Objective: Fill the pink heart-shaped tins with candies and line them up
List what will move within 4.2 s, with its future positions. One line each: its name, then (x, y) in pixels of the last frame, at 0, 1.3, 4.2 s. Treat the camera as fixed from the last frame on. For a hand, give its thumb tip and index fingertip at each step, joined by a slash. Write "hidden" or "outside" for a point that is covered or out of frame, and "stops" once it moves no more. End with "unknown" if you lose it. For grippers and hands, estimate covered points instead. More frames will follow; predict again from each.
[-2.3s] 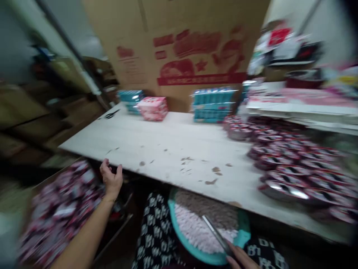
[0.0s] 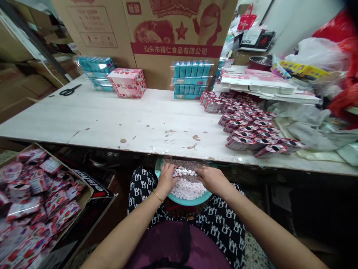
pink candy tin: (169, 171) (172, 173) (205, 124)
left hand: (176, 177)/(178, 169) (173, 178)/(176, 169) (122, 196)/(117, 182)

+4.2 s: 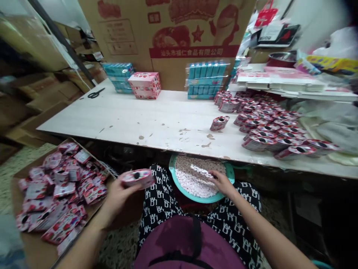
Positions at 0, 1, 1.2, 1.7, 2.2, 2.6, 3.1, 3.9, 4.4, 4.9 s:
metal scoop: (202, 173) (199, 171) (212, 173) (198, 173) (202, 173) (207, 174) (217, 177) (215, 183) (201, 181) (195, 174)
pink candy tin: (138, 179) (186, 174) (181, 169) (171, 166) (186, 172) (188, 173) (186, 168) (221, 127) stops
pink candy tin: hidden hidden hidden hidden hidden hidden hidden hidden (91, 199) (85, 189)
left hand: (142, 185)/(136, 173) (188, 176)/(189, 169) (183, 173)/(180, 166) (175, 170)/(170, 163) (184, 175)/(188, 168) (186, 177)/(188, 169) (191, 174)/(185, 164) (183, 130)/(176, 117) (99, 206)/(100, 192) (83, 193)/(80, 181)
right hand: (208, 178)/(206, 174) (214, 174)/(211, 175) (221, 177)/(218, 175) (206, 179)/(204, 174) (213, 177)/(210, 175) (218, 181)/(214, 177) (228, 184)/(223, 178) (226, 189)/(221, 183) (204, 183)/(202, 181) (200, 179)/(199, 175)

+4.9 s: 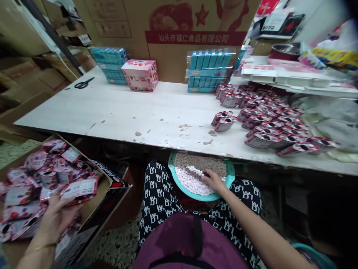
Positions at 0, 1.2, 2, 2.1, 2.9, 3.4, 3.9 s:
metal scoop: (197, 172) (212, 168) (216, 171) (208, 177) (206, 171) (203, 168) (213, 167)
pink candy tin: (78, 191) (192, 173) (186, 169) (179, 168) (189, 170) stops
left hand: (77, 196)/(73, 183) (197, 173)/(190, 161) (185, 168)/(185, 165) (177, 167)/(177, 165) (187, 168)/(187, 166) (182, 168)/(184, 167) (183, 168)/(185, 167)
right hand: (203, 177)/(201, 173) (223, 176)/(218, 170) (227, 175)/(222, 174) (216, 178)/(212, 175) (216, 174)/(215, 173) (215, 170)/(211, 171) (225, 171)/(220, 168)

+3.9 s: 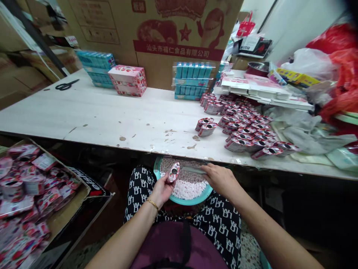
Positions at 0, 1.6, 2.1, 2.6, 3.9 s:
metal scoop: (195, 170) (204, 136) (192, 183) (185, 178) (190, 167)
pink candy tin: (174, 173) (209, 140) stops
left hand: (168, 173)/(169, 172) (105, 166)/(105, 161) unknown
right hand: (205, 175)/(202, 171) (211, 147)/(208, 139) (200, 189)/(196, 187) (187, 183)/(184, 180) (203, 170)/(201, 172)

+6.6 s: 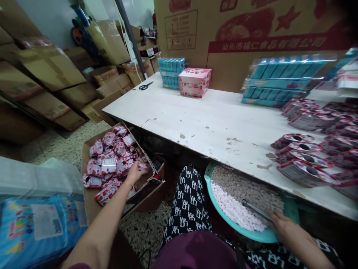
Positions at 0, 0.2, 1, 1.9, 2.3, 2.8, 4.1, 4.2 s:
metal scoop: (258, 211) (243, 200) (264, 200) (243, 198) (251, 191) (257, 194) (261, 187) (282, 177)
pink candy tin: hidden (147, 169) (230, 187) (217, 181) (218, 181) (225, 185) (261, 197) (302, 192)
right hand: (267, 218)/(261, 213) (240, 203)/(237, 199) (283, 210)/(272, 201) (246, 204)/(243, 198) (267, 205)/(260, 196) (279, 203)/(270, 202) (288, 206)/(273, 186) (305, 198)/(293, 179)

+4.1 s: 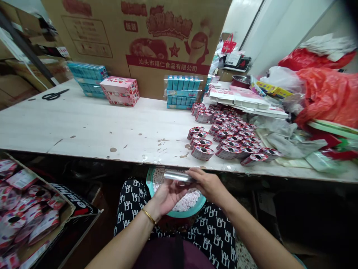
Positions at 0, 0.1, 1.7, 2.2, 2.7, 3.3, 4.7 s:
metal scoop: (178, 176) (189, 162) (195, 175) (191, 184) (188, 190) (181, 180) (180, 184)
pink candy tin: (183, 182) (203, 167) (207, 140) stops
pink candy tin: hidden hidden hidden hidden (2, 222) (157, 183) (151, 182)
right hand: (193, 182)/(184, 172) (201, 172)/(194, 162) (201, 182)/(196, 174) unknown

